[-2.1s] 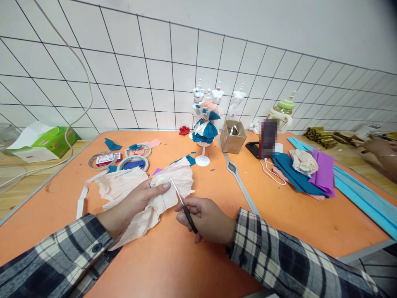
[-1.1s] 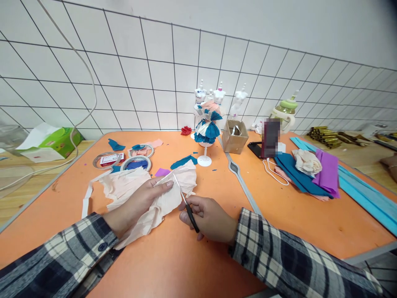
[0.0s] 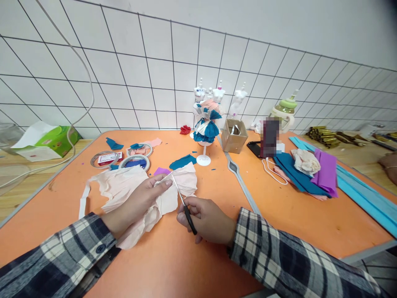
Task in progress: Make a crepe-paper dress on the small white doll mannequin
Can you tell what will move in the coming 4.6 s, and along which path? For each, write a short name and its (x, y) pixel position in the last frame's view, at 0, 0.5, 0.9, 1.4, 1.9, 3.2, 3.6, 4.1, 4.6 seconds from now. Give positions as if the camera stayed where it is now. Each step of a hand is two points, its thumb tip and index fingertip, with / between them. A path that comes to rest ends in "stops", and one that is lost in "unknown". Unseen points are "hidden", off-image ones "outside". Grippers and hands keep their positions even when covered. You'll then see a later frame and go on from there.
left hand: (178, 181)/(178, 181) (176, 179)/(177, 190) (174, 178)/(175, 189) (180, 187)/(179, 193) (178, 185)/(177, 186) (179, 186)/(177, 188) (179, 190)/(181, 189) (177, 191)/(180, 189) (176, 189)/(176, 191)

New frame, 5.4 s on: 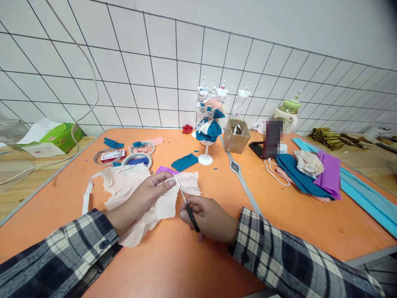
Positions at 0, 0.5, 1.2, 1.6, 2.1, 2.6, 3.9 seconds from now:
left hand: (179, 181)/(178, 183) (182, 189)/(182, 192) (180, 183)/(181, 184) (179, 183)/(182, 178) (180, 185)/(181, 185) (180, 191)/(179, 192) (179, 185)/(175, 193)

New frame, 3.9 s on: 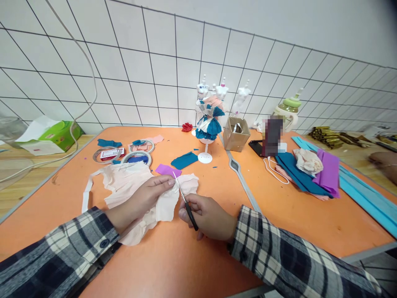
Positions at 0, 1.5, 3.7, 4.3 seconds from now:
black-handled scissors: (186, 204) (185, 206) (193, 189) (203, 177)
large pale pink crepe paper sheet: (139, 197) (137, 197) hidden (141, 157)
small pale pink crepe paper piece: (189, 185) (187, 189) (187, 189) (190, 194)
left hand: (179, 183)/(175, 191) (174, 188)/(167, 197) unknown
right hand: (178, 217)/(182, 215) (179, 218)/(183, 220) (196, 208)/(194, 185) (198, 187)/(200, 174)

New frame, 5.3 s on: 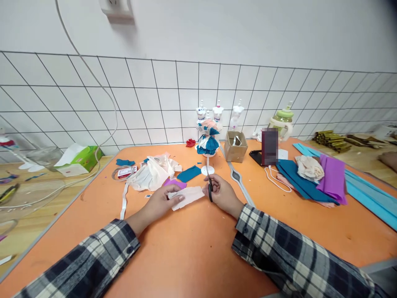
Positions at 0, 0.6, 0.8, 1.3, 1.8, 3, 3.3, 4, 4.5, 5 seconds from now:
black-handled scissors: (210, 181) (207, 190) (200, 206) (199, 205) (197, 212) (195, 214) stops
small pale pink crepe paper piece: (188, 196) (188, 207) (186, 216) (169, 192) (169, 198) stops
left hand: (185, 196)/(181, 198) (186, 208)/(187, 182) (195, 221)/(196, 202) (172, 182)/(176, 186) (178, 193)/(177, 195) (177, 194)/(175, 195) (178, 193)/(176, 194) (180, 194)/(178, 195) (180, 196)/(177, 198) (181, 198)/(177, 201)
right hand: (203, 191)/(204, 182) (199, 203)/(201, 193) (195, 213)/(193, 203) (194, 214)/(198, 212) (193, 223)/(196, 222) (190, 228)/(195, 225) (190, 226)/(195, 224) (191, 228)/(196, 226) (191, 228)/(195, 224) (190, 228)/(193, 222)

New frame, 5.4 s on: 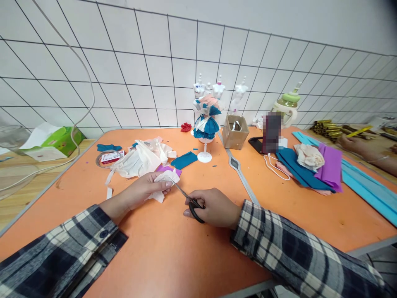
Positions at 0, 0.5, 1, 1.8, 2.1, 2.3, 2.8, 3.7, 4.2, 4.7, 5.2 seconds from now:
black-handled scissors: (190, 200) (188, 202) (189, 203) (188, 202) (189, 201) (189, 201) (189, 202) (189, 203) (189, 202) (188, 203) (199, 188)
small pale pink crepe paper piece: (164, 183) (164, 185) (164, 187) (165, 189) (167, 186) (168, 188) (168, 191) (169, 194) (167, 196) (167, 198) (164, 194)
left hand: (174, 184)/(170, 187) (175, 186)/(172, 188) (176, 188)/(172, 190) (178, 191)/(173, 194) (174, 183)/(172, 190) (176, 184)/(173, 191) (176, 186)/(174, 192) (178, 187)/(175, 195) (179, 190)/(176, 197) (179, 192)/(172, 201) (168, 183)/(176, 181)
right hand: (185, 215)/(188, 209) (182, 217)/(187, 213) (182, 218)/(190, 214) (182, 217)/(190, 212) (184, 214)/(189, 210) (183, 216)/(188, 211) (183, 215)/(190, 212) (183, 215)/(190, 213) (183, 216)/(188, 212) (183, 218)/(188, 214) (194, 187)/(196, 194)

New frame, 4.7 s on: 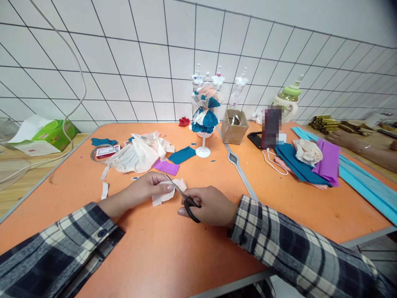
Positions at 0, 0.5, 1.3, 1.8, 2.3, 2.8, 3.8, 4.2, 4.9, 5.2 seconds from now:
black-handled scissors: (185, 198) (197, 182) (195, 182) (211, 166) (196, 180) (188, 192) stops
small pale pink crepe paper piece: (164, 193) (161, 188) (175, 199) (188, 173) (167, 177) (170, 179) (169, 184) (169, 184) (170, 188) (171, 184)
left hand: (176, 187)/(169, 196) (165, 177)/(173, 175) (179, 185)/(181, 166) (171, 174)/(180, 176) (166, 174)/(170, 175) (172, 176)/(173, 167) (171, 173)/(173, 174) stops
right hand: (181, 212)/(186, 208) (192, 182)/(194, 189) (183, 197)/(189, 183) (195, 178)/(201, 169) (183, 193)/(188, 182) (179, 206)/(188, 199) stops

